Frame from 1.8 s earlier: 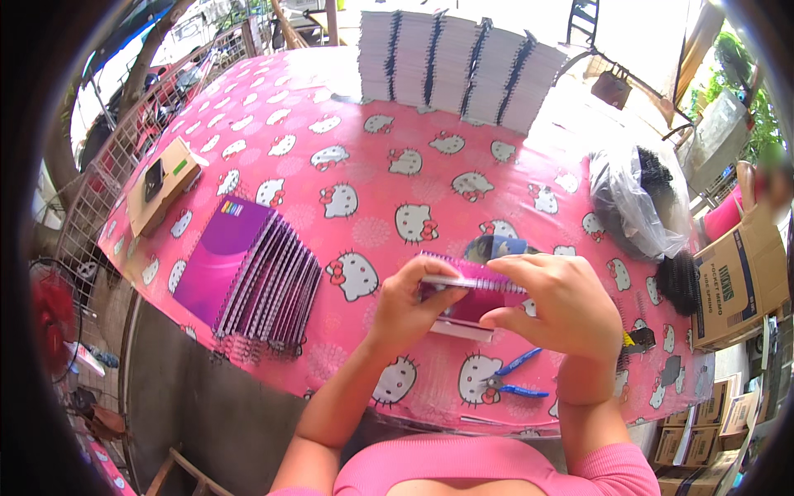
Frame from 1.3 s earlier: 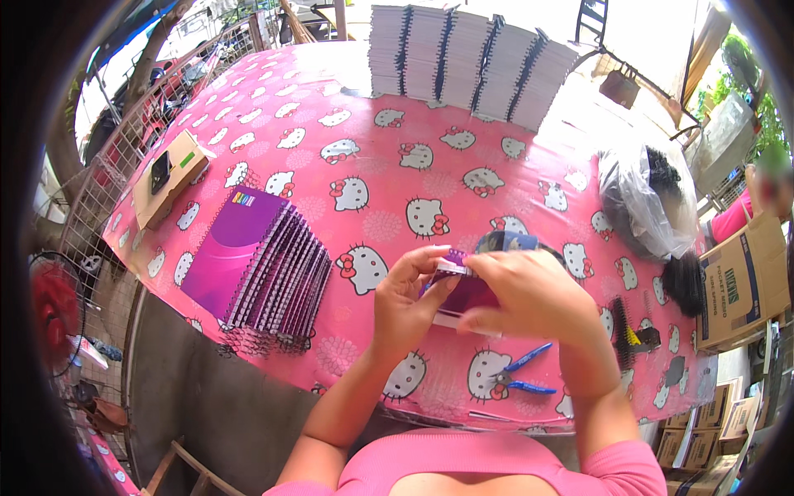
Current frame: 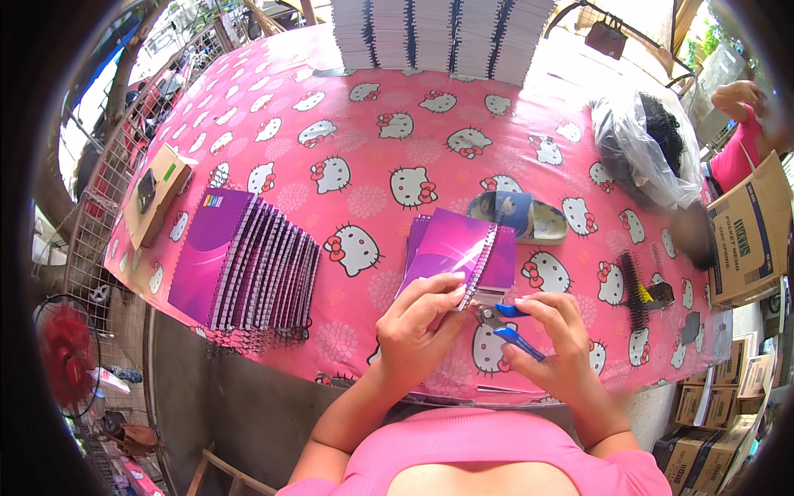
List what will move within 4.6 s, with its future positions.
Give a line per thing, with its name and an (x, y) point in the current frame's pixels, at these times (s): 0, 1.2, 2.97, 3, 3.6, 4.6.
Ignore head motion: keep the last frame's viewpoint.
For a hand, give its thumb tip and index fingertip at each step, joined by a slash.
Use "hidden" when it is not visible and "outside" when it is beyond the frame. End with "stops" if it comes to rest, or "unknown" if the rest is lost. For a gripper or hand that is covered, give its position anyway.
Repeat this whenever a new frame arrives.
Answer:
purple notebook: (449, 254) (206, 249) stops
purple notebook: (499, 258) (483, 249) (474, 264) (475, 264) (465, 269) (487, 265)
blue-handled cutting pliers: (504, 322) (511, 347) stops
blue slide sandal: (517, 217) (517, 217) (517, 217) (517, 217) (517, 217) (537, 225)
black spiral coil: hidden hidden (558, 268) (557, 271) (523, 274) (534, 275)
left hand: (464, 306)/(460, 290) (129, 326)/(116, 307) (503, 275)/(498, 260) (503, 274)/(498, 259) (493, 278)/(495, 261) (506, 276)/(494, 246)
right hand: (507, 349)/(520, 304) (506, 247)/(508, 245) (542, 271)/(543, 253) (540, 273)/(539, 257) (521, 275)/(530, 260) (560, 232)/(563, 214)

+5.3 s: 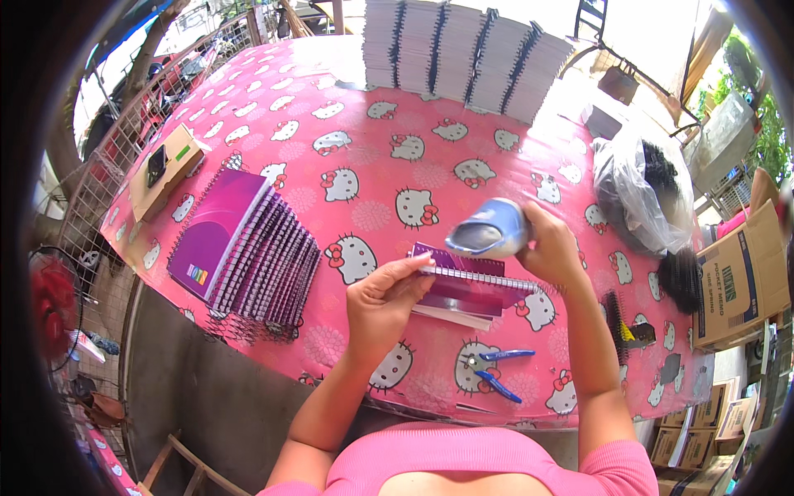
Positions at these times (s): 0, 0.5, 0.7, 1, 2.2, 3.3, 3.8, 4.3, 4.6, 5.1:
purple notebook: (471, 286) (465, 280) (469, 285) (492, 291) (451, 272) (220, 236) stops
blue slide sandal: (493, 231) (513, 243) stops
black spiral coil: (490, 280) (464, 270) (461, 277) (509, 289) (479, 269) (245, 249) stops
left hand: (428, 279)/(426, 254) (443, 284)/(440, 255) (446, 288)/(446, 260) (459, 291)/(455, 269) (450, 318)/(453, 306) unknown
right hand: (521, 240)/(523, 221) (497, 309)/(499, 263) (470, 311)/(466, 263) (506, 378)/(521, 328) (485, 358)/(492, 330) (457, 266)/(464, 243) (569, 272)/(570, 269) (564, 275)/(565, 272) (560, 278)/(562, 274) (554, 278)/(556, 276)

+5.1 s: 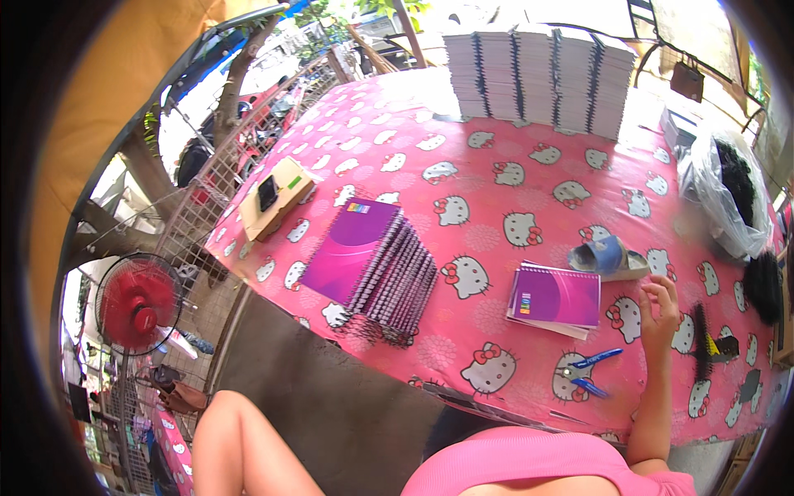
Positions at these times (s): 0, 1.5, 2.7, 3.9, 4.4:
purple notebook: (556, 298) (556, 298) (554, 320) (567, 320) (544, 314)
right hand: (644, 291)/(646, 289) (631, 293)/(617, 293) (597, 310)/(591, 303) (594, 331)/(610, 305) (698, 328)/(707, 317)

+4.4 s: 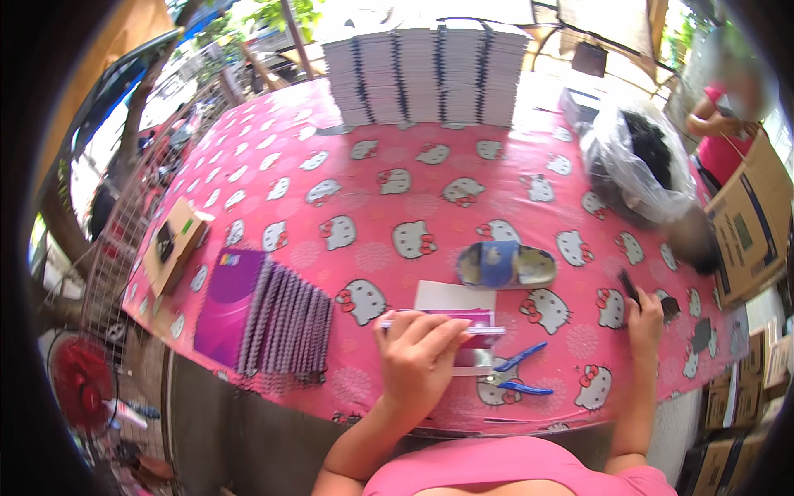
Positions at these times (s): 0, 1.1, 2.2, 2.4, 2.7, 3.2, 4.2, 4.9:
purple notebook: (447, 334) (443, 343) (471, 327) (473, 330) (474, 326) (481, 327) (451, 343) (449, 331)
blue-handled cutting pliers: (515, 373) (515, 373) (515, 373) (515, 373) (515, 373) (515, 373) (515, 373) (517, 390)
blue slide sandal: (505, 265) (505, 265) (505, 265) (505, 265) (521, 249) (597, 278) (515, 272) (515, 272)
black spiral coil: (629, 288) (507, 342) (518, 338) (507, 336) (541, 336) (509, 333) (460, 338) (471, 337)
left hand: (461, 334)/(461, 323) (473, 348)/(465, 334) (488, 342)/(479, 326) (489, 346)/(483, 331) (490, 342)/(481, 319) (496, 342)/(482, 317) (435, 356)/(418, 337) (466, 370)/(455, 362)
right hand: (629, 299)/(637, 287) (512, 351)/(507, 336) (503, 333)/(507, 331) (514, 320)/(519, 313) (547, 271)/(549, 249) (537, 296)/(534, 276) (547, 292)/(554, 258) (513, 410)/(517, 368)

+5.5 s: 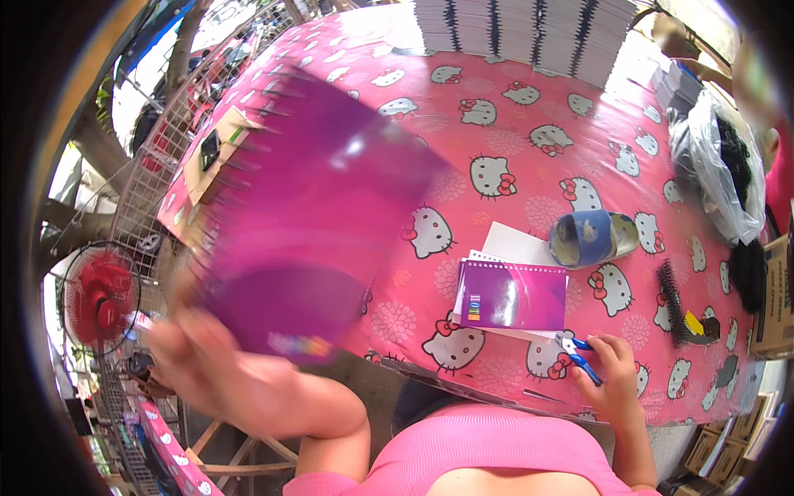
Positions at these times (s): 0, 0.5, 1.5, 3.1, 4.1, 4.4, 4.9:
purple notebook: (316, 217) (277, 211) (263, 212) stops
purple notebook: (514, 296) (521, 291) (512, 290) (518, 297) (514, 299) (522, 305) (528, 306)
blue slide sandal: (593, 238) (593, 238) (593, 238) (593, 238) (593, 238) (593, 238) (602, 221)
black spiral coil: hidden hidden hidden (601, 318) (576, 317) (593, 332) (611, 317)
left hand: (229, 283)/(222, 286) (212, 221)/(211, 227) (526, 303)/(525, 247) (549, 312)/(547, 295) (542, 318)/(543, 301) (540, 321)/(547, 304) (549, 319)/(544, 297)
right hand: (572, 375)/(590, 344) (546, 290)/(559, 270) (537, 303)/(553, 293) (595, 321)/(600, 301) (562, 320)/(576, 308) (619, 314)/(649, 289) (613, 247)/(619, 216)

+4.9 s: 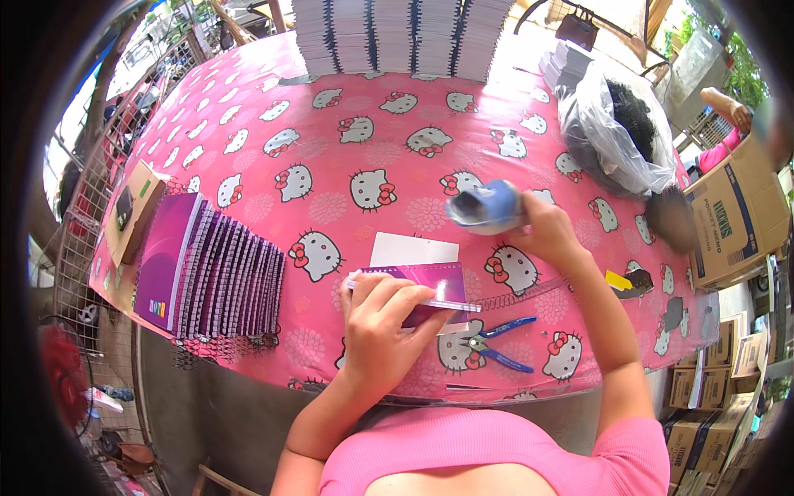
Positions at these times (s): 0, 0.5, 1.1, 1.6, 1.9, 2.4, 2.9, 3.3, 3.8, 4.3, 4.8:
purple notebook: (422, 306) (445, 291) (424, 303) (409, 276) (415, 288) (401, 285) (175, 260) (171, 268) stops
purple notebook: (422, 278) (422, 278) (422, 278) (422, 278) (422, 278) (422, 278) (422, 278) (422, 278) (422, 278) (422, 278) (447, 278)
blue-handled cutting pliers: (494, 343) (494, 343) (494, 343) (485, 343) (481, 357) (489, 352) (496, 353) stops
blue slide sandal: (490, 208) (491, 238) (450, 239) (491, 238) stops
black spiral coil: (511, 298) (501, 297) (446, 297) (451, 286) (449, 299) (435, 281) (223, 280) (189, 275) stops
left hand: (445, 315)/(431, 294) (455, 294)/(443, 266) (391, 301)/(378, 269) (425, 351)/(438, 349) (435, 337)/(430, 325) (408, 330)/(408, 321) (117, 405)/(99, 353) (112, 318)/(135, 278) (114, 464)/(80, 406) (167, 484)/(125, 432) (372, 302)/(335, 257)
right hand: (509, 231)/(509, 199) (504, 240)/(502, 224) (478, 243)/(473, 203) (488, 359)/(492, 326) (474, 370)/(483, 329) (485, 360)/(486, 337) (195, 181)/(217, 130) (206, 244)/(198, 187) (402, 488)/(382, 485) (413, 485)/(395, 487) (470, 279)/(482, 268)

